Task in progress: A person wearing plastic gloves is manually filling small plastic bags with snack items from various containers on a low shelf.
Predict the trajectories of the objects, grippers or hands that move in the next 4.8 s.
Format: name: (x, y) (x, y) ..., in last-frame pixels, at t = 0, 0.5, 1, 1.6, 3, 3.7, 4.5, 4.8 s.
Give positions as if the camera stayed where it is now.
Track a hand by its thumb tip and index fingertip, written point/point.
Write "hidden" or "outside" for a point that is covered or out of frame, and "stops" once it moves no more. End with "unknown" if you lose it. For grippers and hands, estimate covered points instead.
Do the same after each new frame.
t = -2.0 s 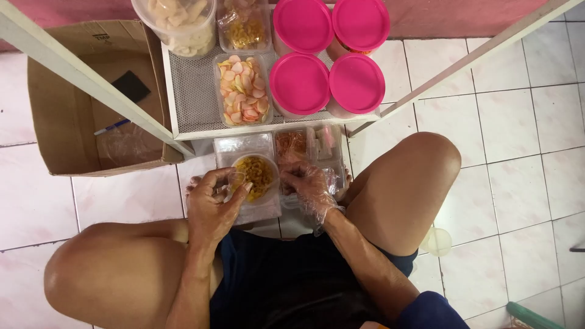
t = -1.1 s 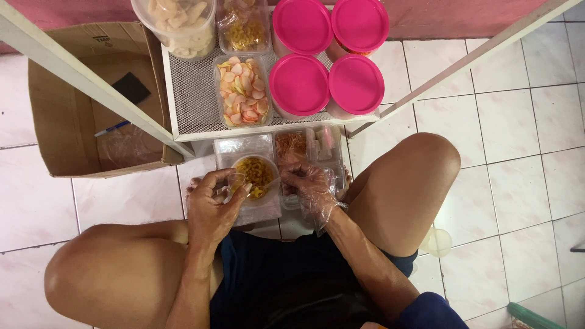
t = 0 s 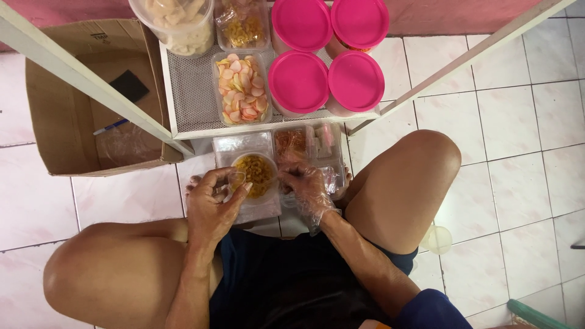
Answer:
right hand: (277, 175)/(279, 175) (274, 176)/(277, 177) (274, 182)/(276, 184) (283, 170)/(280, 165) (294, 158)/(295, 157) (287, 164)/(285, 163) (283, 170)/(282, 171) (287, 169)/(287, 170)

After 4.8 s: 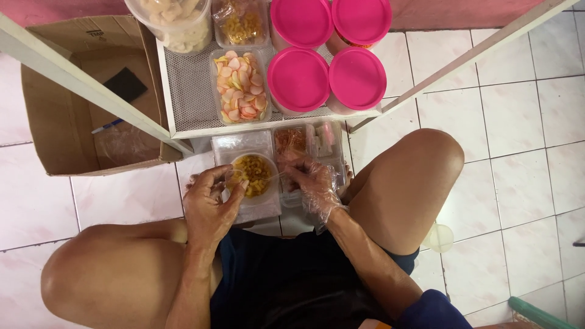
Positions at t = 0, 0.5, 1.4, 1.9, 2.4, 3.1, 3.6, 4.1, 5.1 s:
right hand: (286, 169)/(287, 170) (287, 168)/(287, 169) (280, 173)/(280, 175) (270, 177)/(270, 179) (272, 179)/(273, 181) (271, 174)/(270, 173) (271, 180)/(272, 181) (277, 177)/(280, 179) (286, 163)/(282, 167)

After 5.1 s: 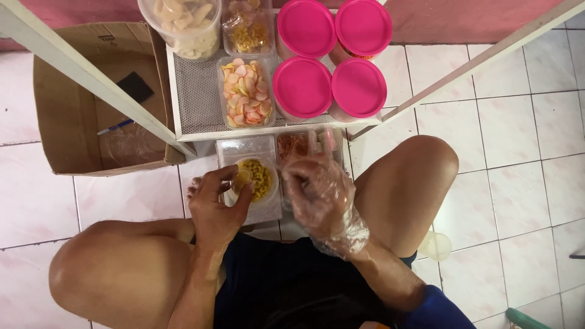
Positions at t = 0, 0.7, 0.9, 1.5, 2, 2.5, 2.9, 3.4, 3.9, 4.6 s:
small clear plastic bag of yellow macaroni: (239, 182) (264, 173) (282, 139) (302, 97) (291, 107) (287, 113) (282, 118) (286, 121) (286, 127) (283, 131)
left hand: (248, 184)/(235, 166) (284, 157)/(268, 140) (300, 146)/(276, 116) (308, 99)/(301, 89) (293, 93)/(287, 85) (274, 96)/(277, 93) (278, 102)/(266, 86) (282, 110)/(265, 85) (287, 112)/(266, 87) (274, 112)/(261, 101)
right hand: (291, 164)/(287, 168) (273, 171)/(277, 153) (289, 132)/(293, 133) (308, 70)/(306, 79) (304, 79)/(303, 86) (297, 89)/(297, 84) (291, 102)/(294, 86) (290, 107)/(292, 90) (287, 112)/(290, 101) (287, 105)/(286, 97)

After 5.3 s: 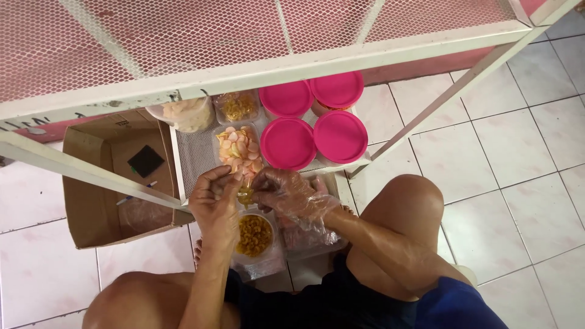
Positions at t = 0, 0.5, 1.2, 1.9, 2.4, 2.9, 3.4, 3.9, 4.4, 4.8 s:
small clear plastic bag of yellow macaroni: (245, 193) (227, 176) (235, 107) stops
small empty clear plastic bag: hidden hidden hidden hidden hidden hidden (319, 230) (263, 213) (245, 207) (253, 203)
left hand: (239, 172)/(229, 168) (210, 161)/(200, 156) (183, 167)/(184, 161) (231, 214)/(225, 207) (230, 223)/(220, 212) (238, 220)/(224, 204) (250, 213)/(237, 197) (273, 223)/(258, 201) (256, 201)/(247, 202) (257, 203)/(235, 190)
right hand: (246, 190)/(245, 182) (231, 170)/(229, 162) (259, 129)/(261, 126) (276, 233)/(270, 220) (295, 197)/(296, 194) (327, 234)/(329, 228) (317, 230)/(322, 224) (276, 224)/(276, 207) (261, 214)/(263, 205) (267, 200)/(274, 194)

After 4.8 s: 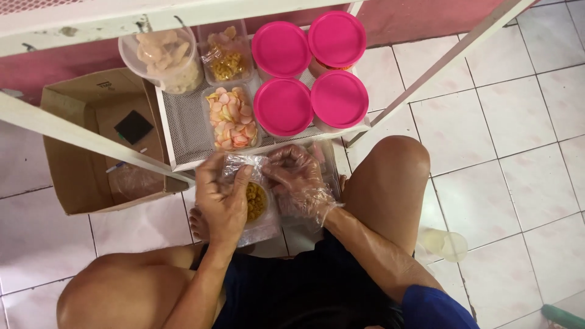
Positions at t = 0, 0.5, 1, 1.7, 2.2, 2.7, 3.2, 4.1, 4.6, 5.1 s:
small empty clear plastic bag: (245, 166) (254, 172) (252, 173) (249, 166) (252, 170) (251, 171) (245, 170) (233, 156) (235, 168) (267, 151)
left hand: (249, 166)/(225, 152) (269, 182)/(247, 153) (257, 179)/(241, 155) (256, 176)/(247, 160) (262, 178)/(243, 152) (253, 179)/(241, 156) (251, 178)/(242, 170) (259, 169)/(245, 163) (235, 157)/(226, 154) (290, 157)/(276, 153)
right hand: (260, 165)/(268, 158) (265, 167)/(272, 158) (264, 167)/(270, 159) (262, 171)/(266, 165) (265, 165)/(270, 157) (263, 171)/(266, 162) (265, 176)/(268, 173) (249, 188)/(244, 161) (238, 206)/(247, 156) (252, 194)/(257, 151)

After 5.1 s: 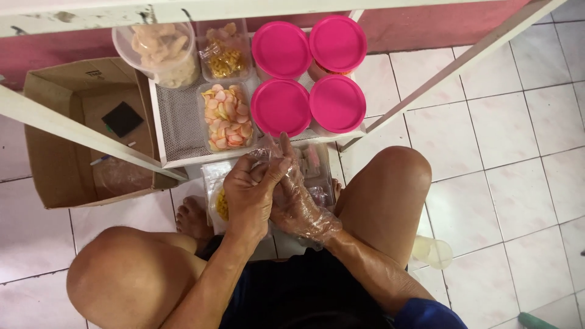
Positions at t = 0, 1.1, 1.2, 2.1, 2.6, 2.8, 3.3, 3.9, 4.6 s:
small empty clear plastic bag: (265, 154) (254, 167) (248, 166) (251, 154) (258, 158) (263, 157) (255, 162) (266, 169) (257, 177)
left hand: (288, 161)/(274, 156) (242, 141)/(243, 154) (232, 138)/(236, 152) (264, 153)/(239, 132) (261, 153)/(246, 140) (245, 149)/(251, 143) (233, 148)/(240, 151) (258, 162)/(243, 143) (283, 183)/(263, 156)
right hand: (247, 197)/(255, 153) (247, 195)/(241, 167) (247, 198)/(240, 171) (257, 173)/(273, 128) (258, 173)/(268, 130) (261, 179)/(269, 137) (245, 189)/(253, 141) (280, 172)/(276, 161) (290, 164)/(291, 154)

